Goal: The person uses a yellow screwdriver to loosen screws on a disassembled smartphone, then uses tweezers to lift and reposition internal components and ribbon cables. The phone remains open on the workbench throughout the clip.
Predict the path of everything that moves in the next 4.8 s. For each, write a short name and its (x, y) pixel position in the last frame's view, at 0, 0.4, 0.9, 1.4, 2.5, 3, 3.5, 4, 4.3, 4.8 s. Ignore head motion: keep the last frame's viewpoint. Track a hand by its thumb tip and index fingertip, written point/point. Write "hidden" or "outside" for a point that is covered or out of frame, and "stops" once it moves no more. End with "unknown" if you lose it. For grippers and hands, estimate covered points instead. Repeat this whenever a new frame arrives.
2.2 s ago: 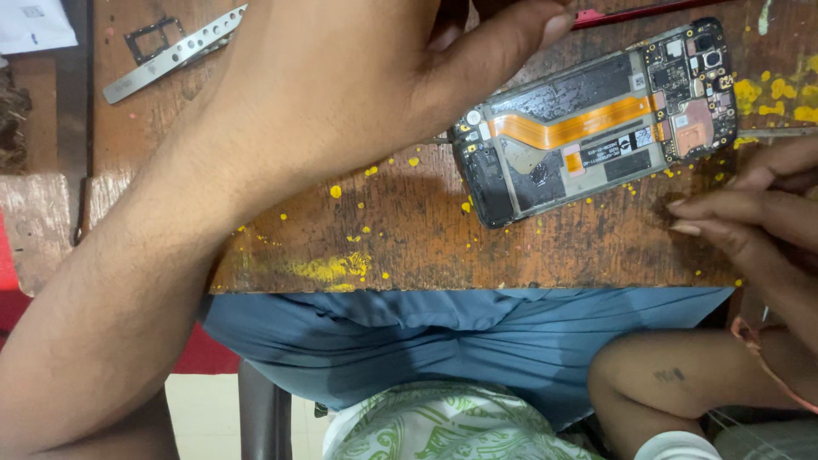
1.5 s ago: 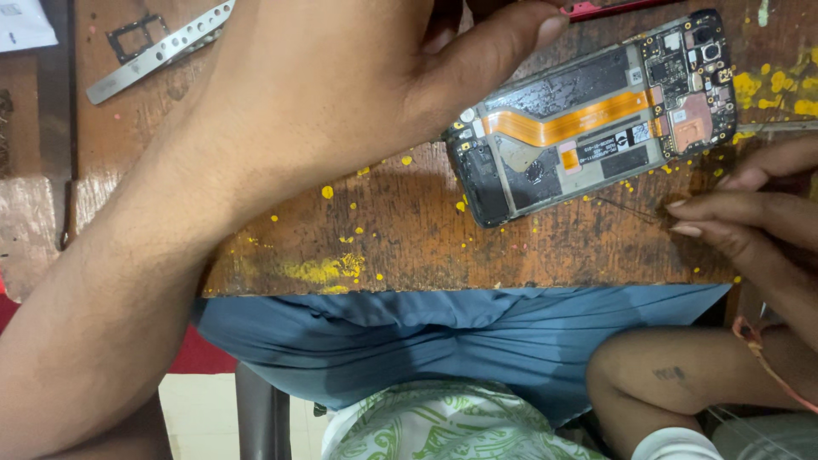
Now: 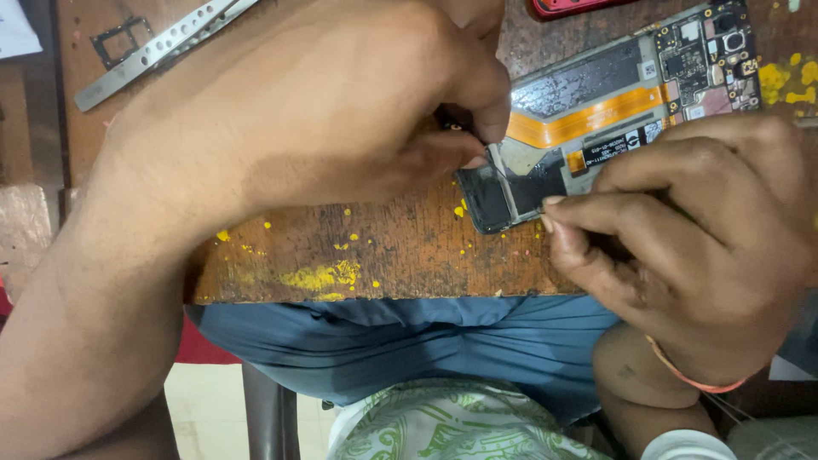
disassembled smartphone: (603, 120) (598, 116) (589, 114) (595, 115) (603, 106) (601, 106) (600, 105) (637, 115) (636, 117) (643, 115)
yellow screwdriver: hidden hidden hidden (361, 51) (345, 118) (355, 119) (334, 103) (282, 8) outside outside
metal tweezers: (179, 36) (179, 36) (179, 36) (179, 36) (179, 36) (179, 36) (179, 36) (179, 36) (241, 8) outside
left hand: (464, 161)/(483, 129) (438, 138)/(436, 127) (473, 109)/(475, 91) (310, 77)/(350, 25) (424, 160)/(410, 130) (421, 166)/(413, 132) (394, 117)/(383, 74) (251, 103)/(275, 34) (196, 96)/outside (218, 51)/outside
right hand: (554, 221)/(571, 205) (550, 219)/(555, 205) (540, 228)/(539, 198) (528, 242)/(548, 204) (514, 256)/(520, 166) (515, 255)/(517, 164) (514, 250)/(521, 162) (534, 254)/(542, 163) stops

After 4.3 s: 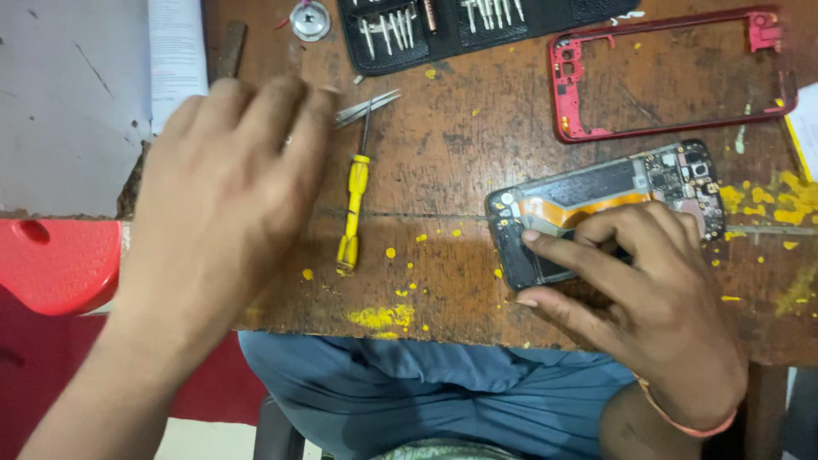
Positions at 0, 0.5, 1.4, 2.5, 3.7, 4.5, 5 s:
disassembled smartphone: (606, 215) (609, 213) (602, 207) (598, 206) (597, 204) stops
metal tweezers: (337, 120) (363, 23) (393, 227) (397, 242) (397, 242) (391, 241) (389, 243)
left hand: (295, 171)/(324, 97) (335, 157)/(398, 78) (461, 232)/(475, 207) (464, 250)/(455, 233) (465, 248)/(452, 233) stops
right hand: (528, 308)/(536, 238) (527, 310)/(537, 237) (521, 305)/(533, 235) (522, 308)/(531, 236) (518, 307)/(526, 224) stops

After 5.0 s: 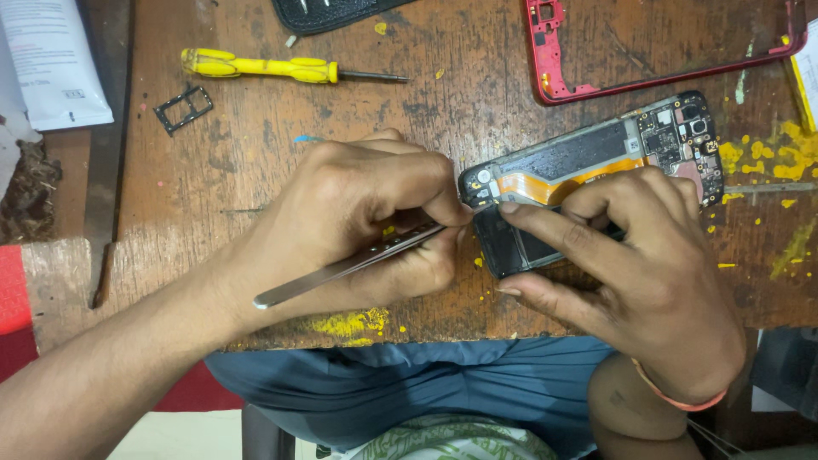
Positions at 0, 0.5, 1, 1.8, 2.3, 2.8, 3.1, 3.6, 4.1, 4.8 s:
disassembled smartphone: (592, 184) (593, 184) (590, 182) (594, 187) (594, 184) (596, 187) (596, 186) (591, 185) (591, 182) (610, 190)
metal tweezers: (367, 258) (368, 247) (411, 185) (427, 158) stops
left hand: (451, 256)/(437, 241) (451, 239)/(432, 229) (420, 205)/(457, 153) (464, 269)/(497, 207) (459, 262)/(501, 218) (463, 273)/(508, 239) (460, 274)/(507, 250) (466, 273)/(505, 253) (474, 300)/(500, 272) (463, 264)/(501, 221)
right hand: (513, 301)/(518, 214) (512, 301)/(513, 213) (533, 318)/(545, 229) (527, 298)/(534, 252) (531, 299)/(536, 259) (532, 290)/(539, 254) (530, 294)/(540, 254) (537, 295)/(546, 254) (538, 292)/(546, 247) (527, 265)/(541, 233)

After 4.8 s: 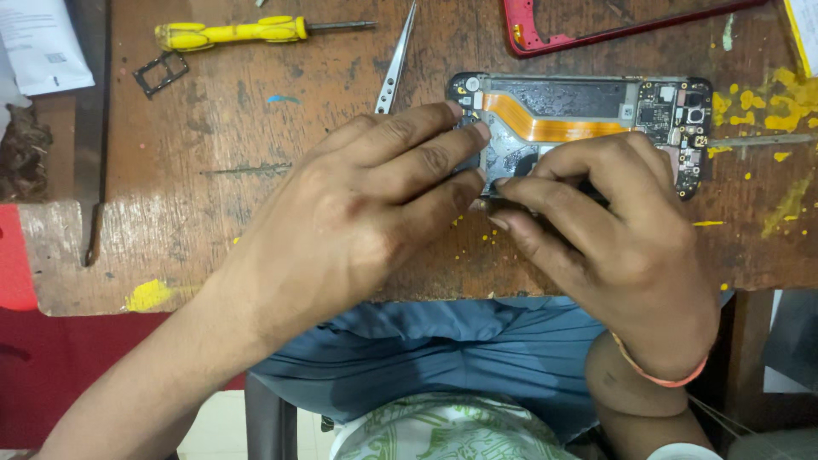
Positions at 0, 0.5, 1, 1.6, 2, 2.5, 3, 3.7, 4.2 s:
metal tweezers: (385, 102) (385, 102) (385, 102) (385, 102) (385, 102) (385, 102) (333, 186) (355, 138) (356, 158)
left hand: (431, 218)/(467, 172) (434, 216)/(470, 178) (436, 222)/(458, 197) (427, 204)/(461, 158) (350, 135)/(385, 79) (329, 158)/(375, 87) (379, 136)/(363, 108) (425, 157)/(384, 140) (430, 165)/(394, 151)
right hand: (504, 224)/(513, 187) (496, 212)/(513, 190) (491, 211)/(512, 190) (495, 216)/(500, 183) (495, 218)/(490, 188) (491, 220)/(487, 192) (493, 227)/(489, 192) stops

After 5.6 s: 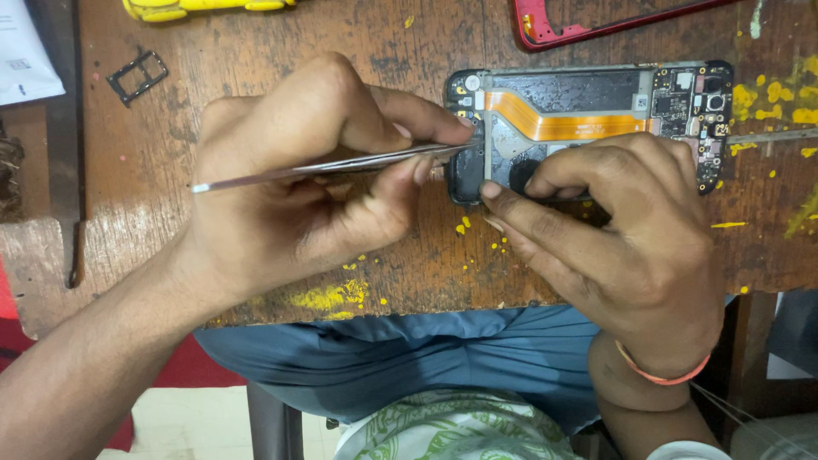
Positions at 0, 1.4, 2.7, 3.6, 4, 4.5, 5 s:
metal tweezers: (336, 166) (340, 189) (351, 297) (351, 263) (348, 261) (347, 278) (344, 83)
left hand: (423, 170)/(382, 155) (432, 188)/(380, 187) (432, 286)/(388, 241) (434, 252)/(385, 226) (428, 239)/(379, 224) (443, 249)/(393, 230) (435, 140)/(408, 123)
right hand: (495, 232)/(497, 201) (497, 237)/(497, 199) (503, 236)/(504, 191) (500, 233)/(497, 185) (501, 235)/(497, 184) (496, 233)/(499, 182) (488, 259)/(490, 196)

